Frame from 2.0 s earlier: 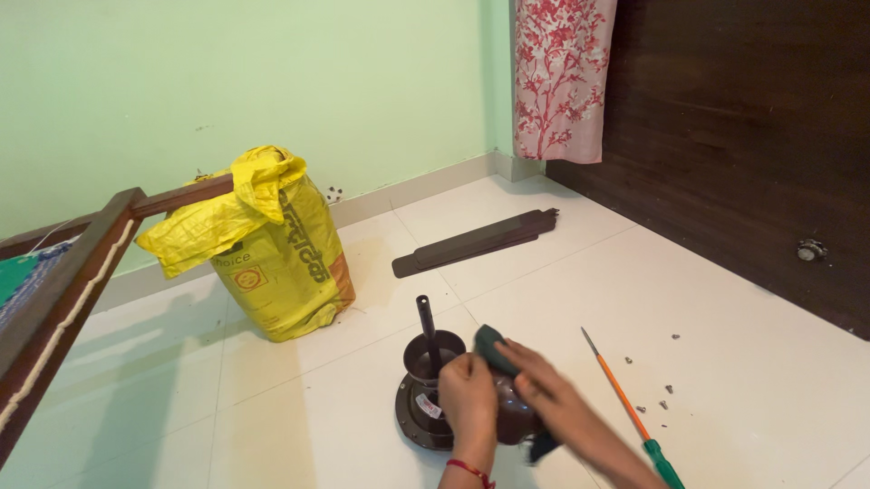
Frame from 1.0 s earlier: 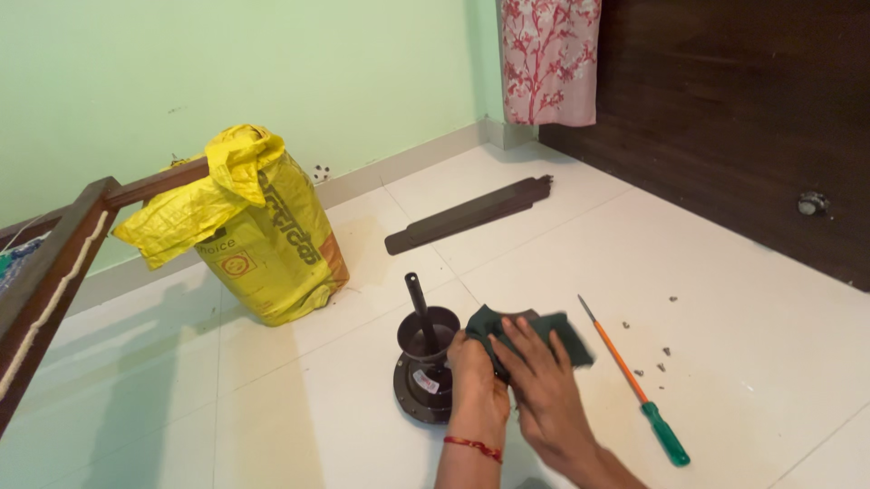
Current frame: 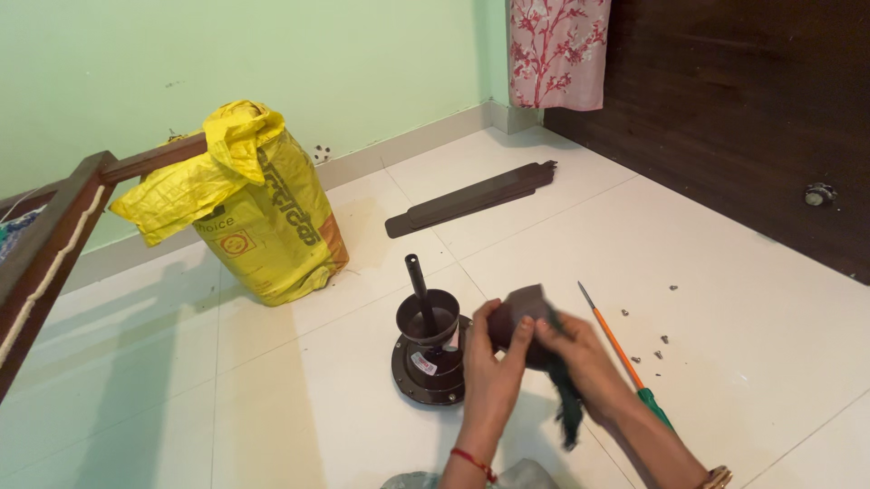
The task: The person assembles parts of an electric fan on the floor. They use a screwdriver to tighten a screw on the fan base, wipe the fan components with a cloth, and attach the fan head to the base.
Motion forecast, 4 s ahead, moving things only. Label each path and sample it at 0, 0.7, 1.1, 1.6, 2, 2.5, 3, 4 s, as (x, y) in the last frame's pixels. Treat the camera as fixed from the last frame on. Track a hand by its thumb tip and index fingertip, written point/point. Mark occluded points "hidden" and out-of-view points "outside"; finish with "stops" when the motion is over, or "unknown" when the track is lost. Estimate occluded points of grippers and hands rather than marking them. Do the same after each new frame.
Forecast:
dark brown fan canopy cup: (521, 325) (506, 355) (505, 341) (509, 347) (522, 334) (526, 344) (518, 346) (520, 334)
dark green cloth: (563, 380) (590, 300) (513, 350) (509, 361) (529, 385) (534, 361) (533, 331) (544, 379)
left hand: (518, 316)/(497, 305) (471, 328)/(484, 334) (479, 310)/(494, 321) (502, 300)/(507, 324) (553, 331)/(501, 312) (533, 310)/(519, 319) (527, 305)/(515, 325) (495, 304)/(504, 319)
right hand: (541, 323)/(523, 324) (604, 310)/(635, 264) (525, 362)/(513, 337) (530, 382)/(491, 340) (530, 372)/(521, 367) (545, 366)/(526, 334) (542, 377)/(514, 352) (523, 384)/(518, 359)

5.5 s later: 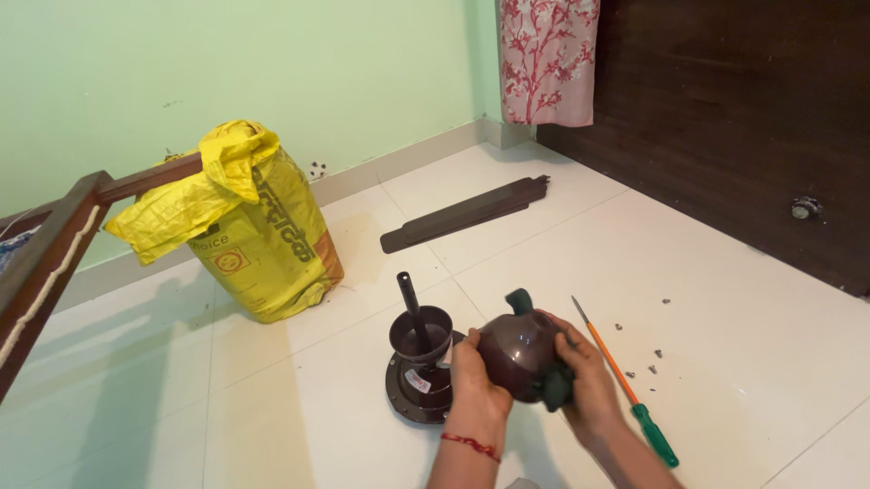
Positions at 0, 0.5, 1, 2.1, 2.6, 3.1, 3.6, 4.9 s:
dark brown fan canopy cup: (518, 353) (504, 342) (535, 359) (510, 359) (509, 355) (520, 340) (564, 337) (464, 260)
dark green cloth: (555, 380) (519, 312) (560, 347) (526, 367) (537, 422) (588, 362) (783, 443) (733, 428)
left hand: (473, 326)/(498, 319) (488, 322)/(500, 319) (517, 332)/(523, 336) (495, 317)/(502, 334) (507, 318)/(503, 335) (506, 314)/(504, 324) (531, 307)/(543, 322) (387, 323)/(386, 312)
right hand: (557, 334)/(536, 315) (533, 368)/(506, 321) (568, 327)/(551, 324) (555, 403)/(499, 365) (551, 402)/(510, 372) (595, 354)/(578, 358) (720, 402)/(715, 391) (485, 275)/(492, 293)

